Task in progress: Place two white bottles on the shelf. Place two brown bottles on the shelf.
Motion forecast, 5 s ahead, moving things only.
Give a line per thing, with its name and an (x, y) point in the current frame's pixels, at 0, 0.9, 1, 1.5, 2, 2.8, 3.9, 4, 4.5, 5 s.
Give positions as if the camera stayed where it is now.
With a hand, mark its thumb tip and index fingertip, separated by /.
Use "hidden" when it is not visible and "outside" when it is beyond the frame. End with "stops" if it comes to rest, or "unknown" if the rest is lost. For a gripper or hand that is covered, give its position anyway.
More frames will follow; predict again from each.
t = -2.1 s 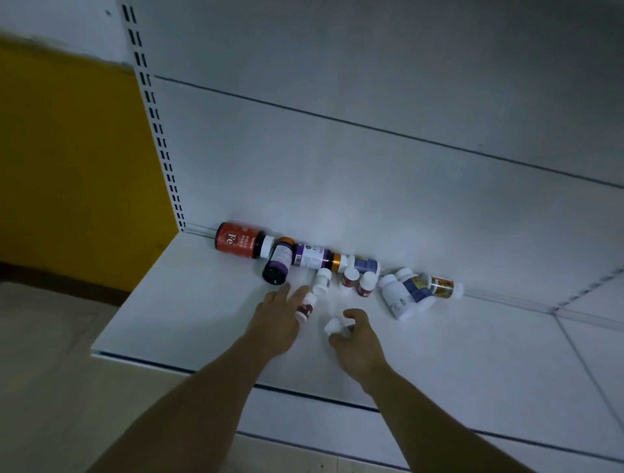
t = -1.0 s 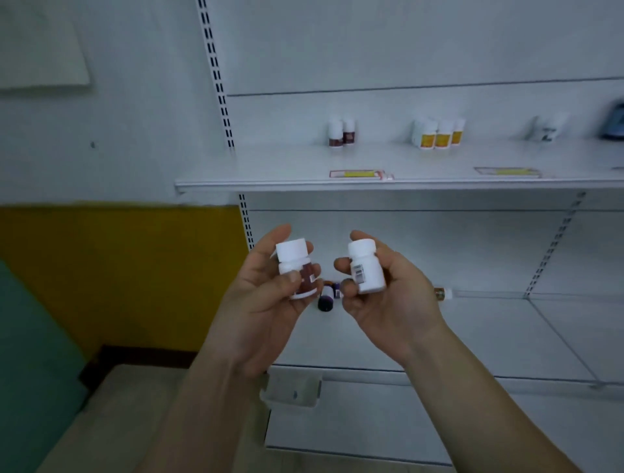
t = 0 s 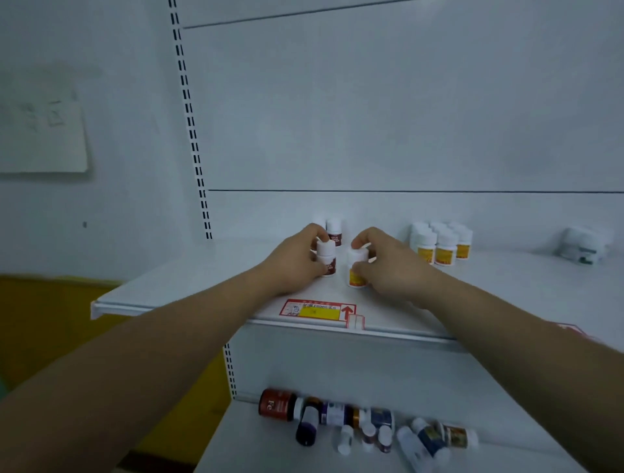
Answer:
small white bottle with maroon label: (327, 257) (333, 235) (339, 230) (331, 238) stops
small white bottle with yellow label: (358, 266) (353, 265) (369, 261) (474, 255) (465, 250) (468, 274) stops
dark purple bottle with orange cap: (309, 422) (309, 422) (309, 422) (309, 422) (309, 422) (309, 422) (309, 415) (309, 414) outside outside
dark purple bottle with orange cap: (339, 414) (339, 414) (339, 414) (339, 414) (339, 414) (339, 414) (331, 413) (332, 413) (326, 456) outside
left hand: (329, 265)/(329, 241) (333, 240)/(332, 212) (344, 239)/(344, 212) (447, 300)/(427, 275) (446, 300)/(423, 273) outside/(298, 432) (318, 431)/(303, 408) (314, 427)/(302, 409) outside/(271, 456) outside
right hand: (352, 262)/(349, 244) (347, 262)/(351, 244) (361, 259)/(363, 240) (474, 254)/(473, 236) (459, 248)/(470, 229) (324, 419)/(340, 352) (337, 425)/(340, 401) (342, 423)/(342, 398) (321, 440)/(346, 411) outside

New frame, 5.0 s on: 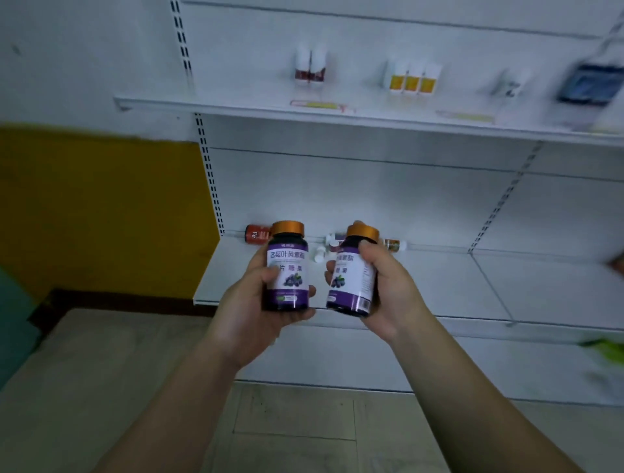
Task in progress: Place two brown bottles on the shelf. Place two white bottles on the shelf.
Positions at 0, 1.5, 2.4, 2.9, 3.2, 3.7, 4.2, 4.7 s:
dark purple bottle with orange cap: (288, 267) outside outside outside outside hidden hidden hidden
dark purple bottle with orange cap: (354, 270) outside outside outside outside hidden hidden hidden
left hand: (283, 270)/(290, 243) outside outside outside outside outside (493, 284)/(447, 267) (356, 265)/(332, 253)
right hand: (356, 244)/(345, 231) outside outside outside outside outside (480, 226)/(445, 202) (371, 238)/(370, 231)

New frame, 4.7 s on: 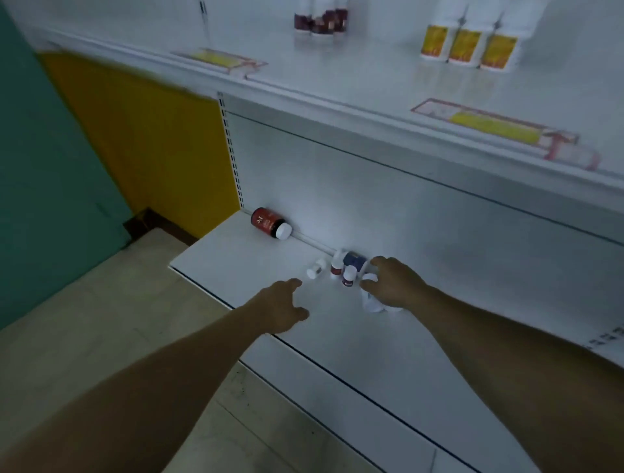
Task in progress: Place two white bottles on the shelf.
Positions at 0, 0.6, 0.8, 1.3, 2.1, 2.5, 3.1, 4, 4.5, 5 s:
small white bottle with yellow label: (316, 269) (317, 264) (303, 278) (230, 228) outside (391, 38) (431, 34) (436, 30) stops
small white bottle with maroon label: (349, 276) (336, 286) (331, 290) (335, 262) outside (465, 18) (466, 51) (294, 15) (295, 9) (296, 10)
left hand: (310, 309)/(298, 279) (317, 280)/(320, 273) (301, 276)/(303, 264) (229, 220)/(271, 190) (325, 30)/outside (396, 54)/outside (430, 44)/(431, 3) (238, 41)/(250, 31) (243, 45)/(255, 33) (194, 18)/(216, 9)
right hand: (360, 281)/(373, 269) (341, 288)/(354, 280) (336, 277)/(339, 271) (363, 246)/(350, 208) outside outside (459, 30)/outside (287, 4)/outside (289, 2)/outside outside

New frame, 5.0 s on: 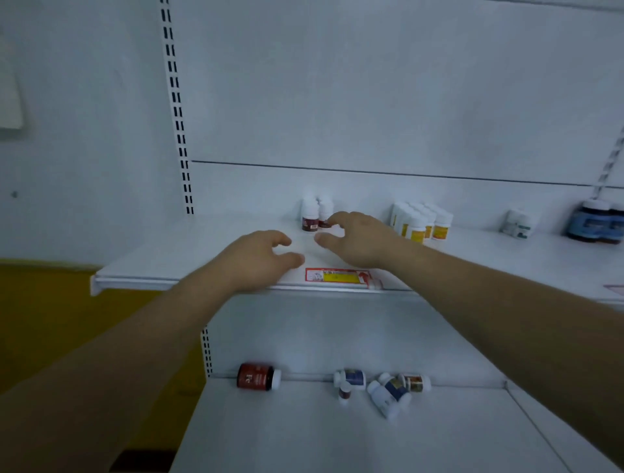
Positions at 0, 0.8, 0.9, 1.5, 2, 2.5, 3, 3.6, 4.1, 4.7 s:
white bottle with blue and gold label: (351, 378) (351, 378) (351, 378) (358, 379) (356, 379) (445, 399) outside outside outside outside
white bottle with blue and gold label: (395, 388) (395, 388) (395, 388) (393, 387) (397, 390) (511, 426) outside outside outside outside
left hand: (304, 252)/(292, 236) (384, 466)/(358, 425) (374, 444)/(351, 409) (357, 371)/(343, 368) (358, 375)/(343, 365) (444, 407)/(435, 371) outside outside outside outside
right hand: (314, 233)/(327, 219) (426, 421)/(425, 393) (416, 413)/(417, 389) (402, 410)/(397, 385) (399, 397)/(402, 386) (497, 444)/(506, 415) outside outside outside outside

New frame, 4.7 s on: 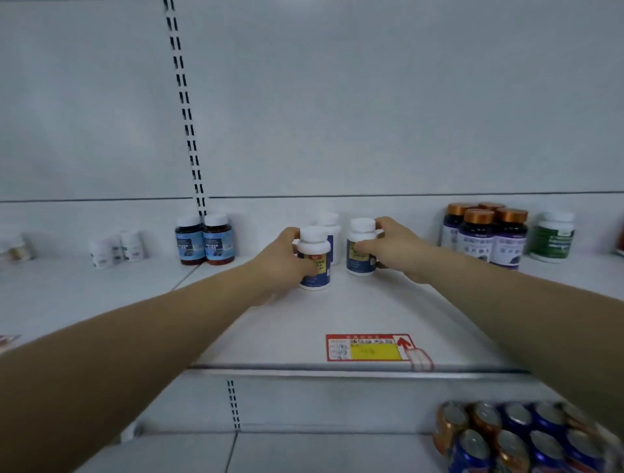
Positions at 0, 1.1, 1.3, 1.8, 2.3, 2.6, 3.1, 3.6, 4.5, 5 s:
white bottle with blue and gold label: (314, 257) (343, 254) (343, 254) hidden hidden hidden hidden hidden hidden hidden
small white bottle with maroon label: (13, 450) (13, 450) (13, 450) (13, 450) (13, 450) (13, 450) (13, 450) outside outside outside
large white bottle with blue stripe: (59, 457) (59, 457) (59, 457) (59, 457) (59, 457) (59, 457) (62, 455) outside outside outside
left hand: (316, 267)/(312, 235) (305, 256)/(288, 232) (216, 289)/(204, 255) outside outside outside outside/(19, 431) outside outside outside
right hand: (354, 247)/(362, 244) (351, 198)/(358, 171) (238, 223)/(249, 191) outside outside outside/(35, 440) (15, 472)/(62, 440) outside outside outside

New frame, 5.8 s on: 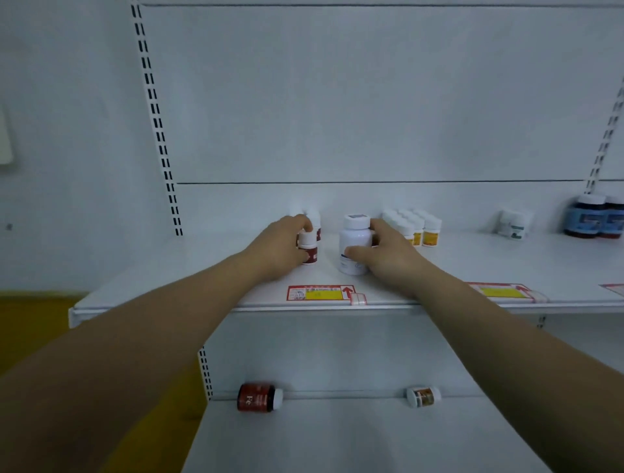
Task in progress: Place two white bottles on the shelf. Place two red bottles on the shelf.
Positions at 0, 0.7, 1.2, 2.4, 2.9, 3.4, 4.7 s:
small white bottle with maroon label: (308, 246) (317, 227) (367, 233) hidden hidden hidden hidden
large white bottle with blue stripe: (356, 245) (355, 244) outside outside outside outside hidden
left hand: (308, 251)/(309, 228) (315, 236)/(312, 209) outside outside outside outside outside
right hand: (345, 245)/(352, 224) (346, 243)/(358, 217) outside outside outside outside outside

